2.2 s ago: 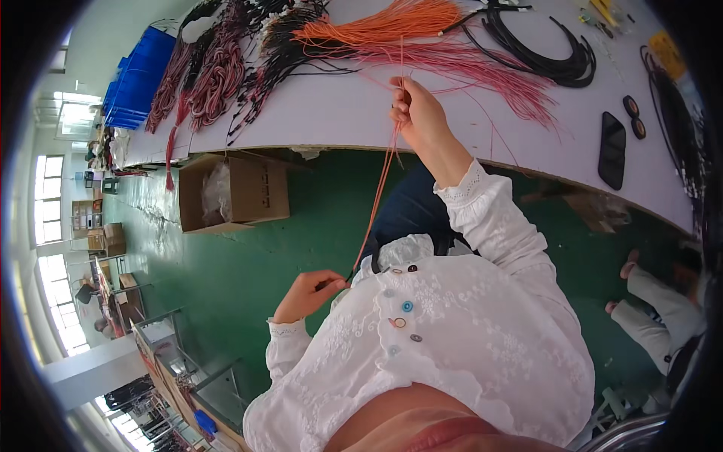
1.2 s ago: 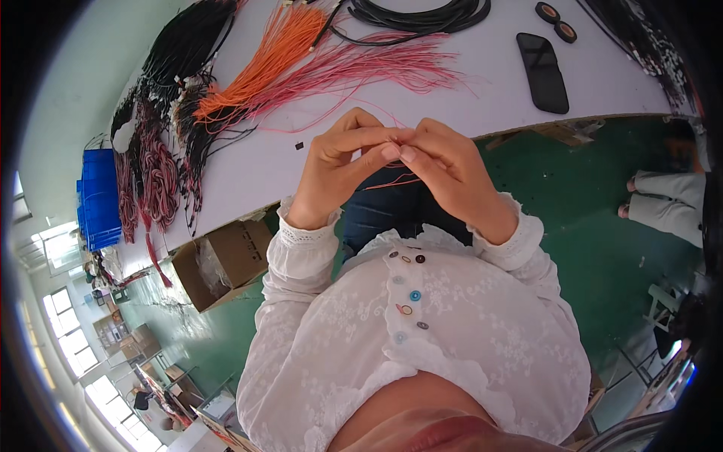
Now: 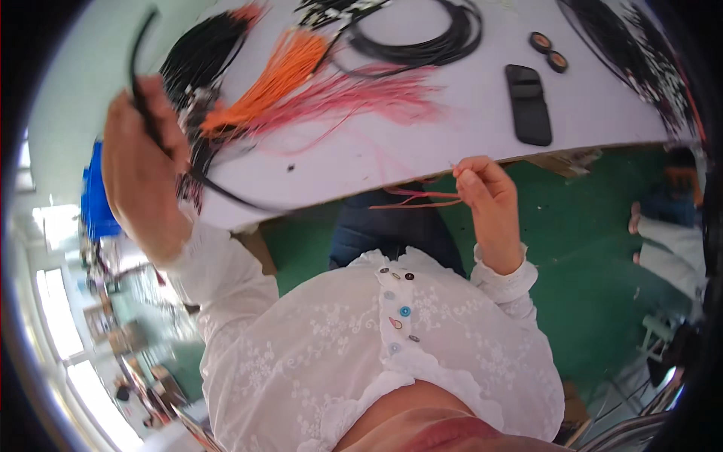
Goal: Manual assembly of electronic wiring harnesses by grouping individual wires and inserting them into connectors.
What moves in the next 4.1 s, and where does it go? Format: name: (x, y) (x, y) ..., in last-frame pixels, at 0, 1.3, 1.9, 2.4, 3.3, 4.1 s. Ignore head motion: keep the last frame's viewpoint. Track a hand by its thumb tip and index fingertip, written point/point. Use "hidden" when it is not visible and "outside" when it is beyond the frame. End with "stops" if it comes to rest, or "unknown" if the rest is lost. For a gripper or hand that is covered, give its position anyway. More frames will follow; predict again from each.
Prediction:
orange and pink wire bunch: (420, 200) (328, 216) (338, 227) (338, 238) (315, 221) (325, 218)
black sleeve tube: (181, 164) (288, 279) (324, 226) hidden hidden hidden
left hand: (124, 110)/(154, 81) (291, 222)/(297, 208) (310, 235)/(317, 221) (315, 239)/(325, 228) (282, 233)/(284, 230) (282, 226)/(285, 221)
right hand: (464, 172)/(456, 171) (346, 211)/(341, 210) (328, 221)/(326, 169) (328, 194)/(306, 184) (347, 223)/(345, 215) (366, 215)/(365, 202)

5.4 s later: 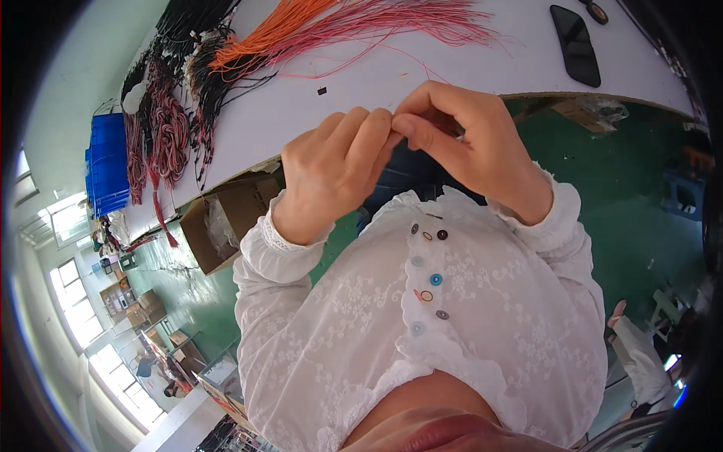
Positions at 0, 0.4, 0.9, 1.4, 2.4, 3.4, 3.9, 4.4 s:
orange and pink wire bunch: (394, 118) (412, 115) (401, 131) (406, 133) (417, 132) (418, 139) (412, 143) (413, 148)
left hand: (387, 133)/(385, 122) (366, 133)/(366, 116) (367, 137)/(376, 126) (375, 141)/(378, 131) (389, 137)/(393, 130) (389, 151)/(399, 134) (402, 158)/(399, 147) (393, 159)/(391, 148)
right hand: (407, 128)/(408, 127) (459, 109)/(456, 105) (425, 134)/(414, 130) (423, 140)/(420, 138) (439, 135)/(441, 127) (444, 140)/(447, 136) (425, 145)/(428, 138) (433, 151)/(432, 145)

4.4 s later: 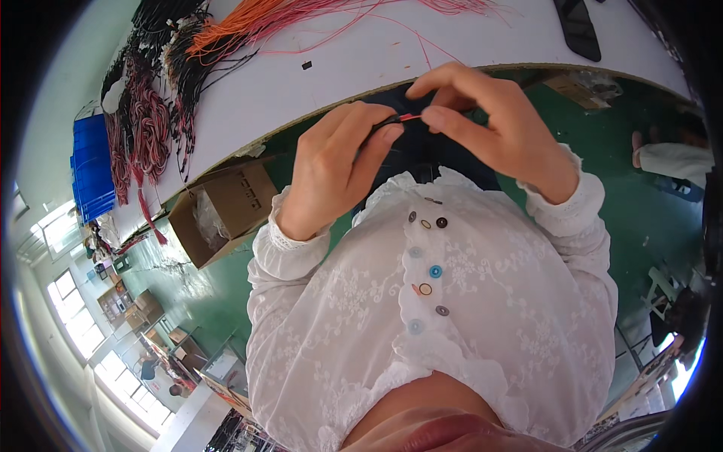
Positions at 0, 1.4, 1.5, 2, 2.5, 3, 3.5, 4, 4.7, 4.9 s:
orange and pink wire bunch: (411, 118) (359, 187) (373, 185) (382, 159) (378, 157) (366, 133) (407, 155) (466, 184) (347, 104) hidden
black sleeve tube: (386, 121) (325, 209) (334, 201) (363, 168) (365, 160) (346, 191) (344, 201) (423, 193) (243, 157) (57, 110)
left hand: (390, 130)/(387, 119) (336, 198)/(336, 183) (346, 201)/(347, 185) (364, 173)/(365, 164) (366, 167)/(366, 158) (332, 172)/(334, 163) (282, 179)/(287, 170) (409, 196)/(392, 194) (200, 201)/(194, 189) (49, 148)/(47, 142)
right hand: (434, 119)/(432, 113) (365, 192)/(347, 179) (381, 193)/(370, 178) (396, 161)/(389, 151) (388, 162)/(387, 152) (419, 139)/(416, 127) (424, 168)/(423, 158) (475, 183)/(477, 191) (414, 82)/(407, 105) outside

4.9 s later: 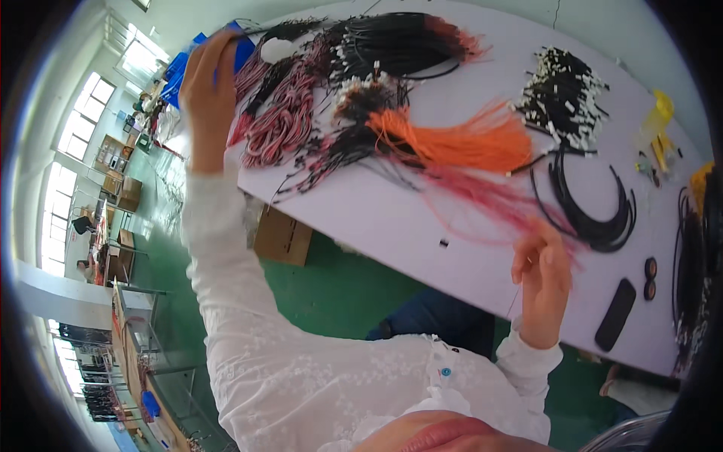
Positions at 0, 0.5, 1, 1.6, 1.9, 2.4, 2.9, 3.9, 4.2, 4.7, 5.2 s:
orange and pink wire bunch: hidden hidden hidden (383, 83) (403, 227) (361, 307) (418, 307) (455, 334) (470, 335) (470, 335) (478, 343)
left hand: (226, 50)/(229, 40) (382, 20)/(390, 14) (384, 100)/(393, 95) (370, 57)/(373, 49) (379, 277)/(385, 270) (301, 368)/(306, 368) (379, 201)/(382, 188) (326, 163)/(329, 156) (445, 337)/(456, 324) (383, 343)/(385, 340) (392, 330)/(396, 330)
right hand: (551, 249)/(532, 222) (552, 266)/(542, 260) (526, 316)/(517, 309) (502, 329)/(492, 320) (419, 254)/(392, 253) (425, 200)/(416, 200) (452, 270)/(440, 269) (525, 298)/(518, 298) (523, 309)/(517, 306) (560, 306)/(555, 301) (575, 337)/(568, 332)

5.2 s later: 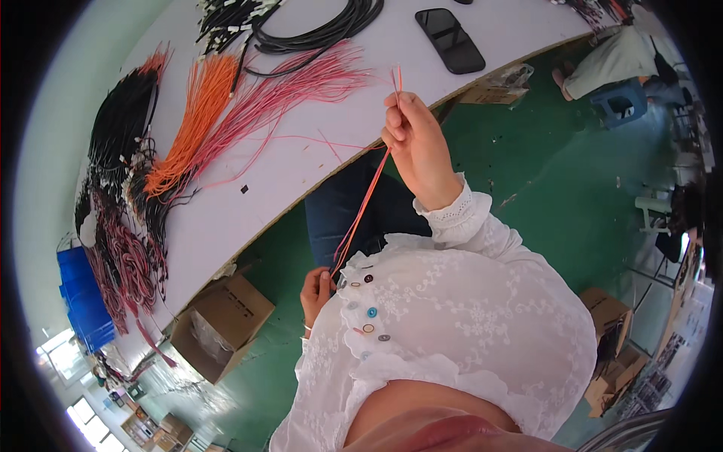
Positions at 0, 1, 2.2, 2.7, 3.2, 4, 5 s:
orange and pink wire bunch: (364, 206) (418, 185) (430, 185) (370, 213) (376, 200) (364, 193) (366, 193)
black sleeve tube: hidden hidden hidden (325, 214) (331, 195) (326, 192) (332, 200)
left hand: (325, 274)/(328, 270) (392, 153)/(403, 136) unknown
right hand: (406, 97)/(393, 103) (430, 139)/(420, 128) (414, 124)/(407, 116) (377, 186)/(366, 178) (384, 176)/(375, 169) (379, 179)/(369, 169) (389, 182)/(375, 178)

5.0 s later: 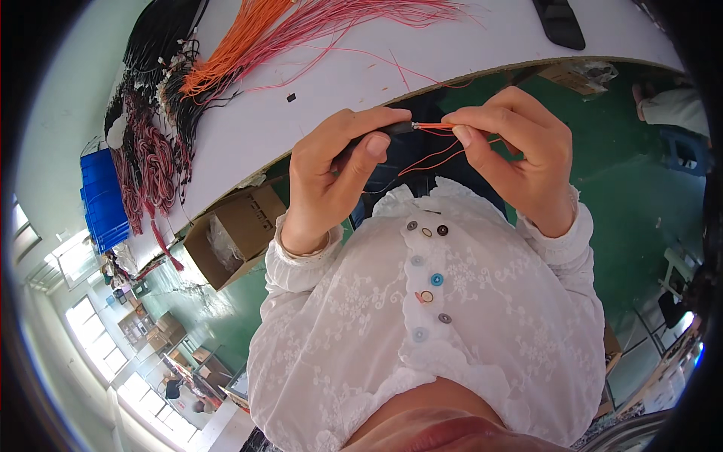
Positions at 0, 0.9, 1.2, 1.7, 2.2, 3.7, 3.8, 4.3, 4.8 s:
orange and pink wire bunch: (438, 132) (440, 126) (438, 127) (436, 122) (431, 122) (428, 118) (426, 118) (425, 117) (416, 115)
black sleeve tube: (395, 129) (397, 125) (397, 127) (397, 126) (394, 128) (382, 112) (381, 112) (382, 114) (373, 118)
left hand: (380, 137)/(397, 116) (379, 134)/(394, 112) (378, 137)/(395, 115) (381, 132)/(397, 115) (374, 133)/(392, 118) (370, 124)/(391, 96) (369, 125)/(391, 97) (368, 125)/(387, 97) (364, 124)/(383, 104)
right hand: (468, 128)/(455, 118) (471, 124)/(459, 113) (469, 125)/(457, 115) (459, 109)/(449, 103) (449, 104)/(442, 102) (447, 103)/(440, 90) (445, 105)/(436, 93) (443, 108)/(433, 100) (440, 107)/(432, 97)

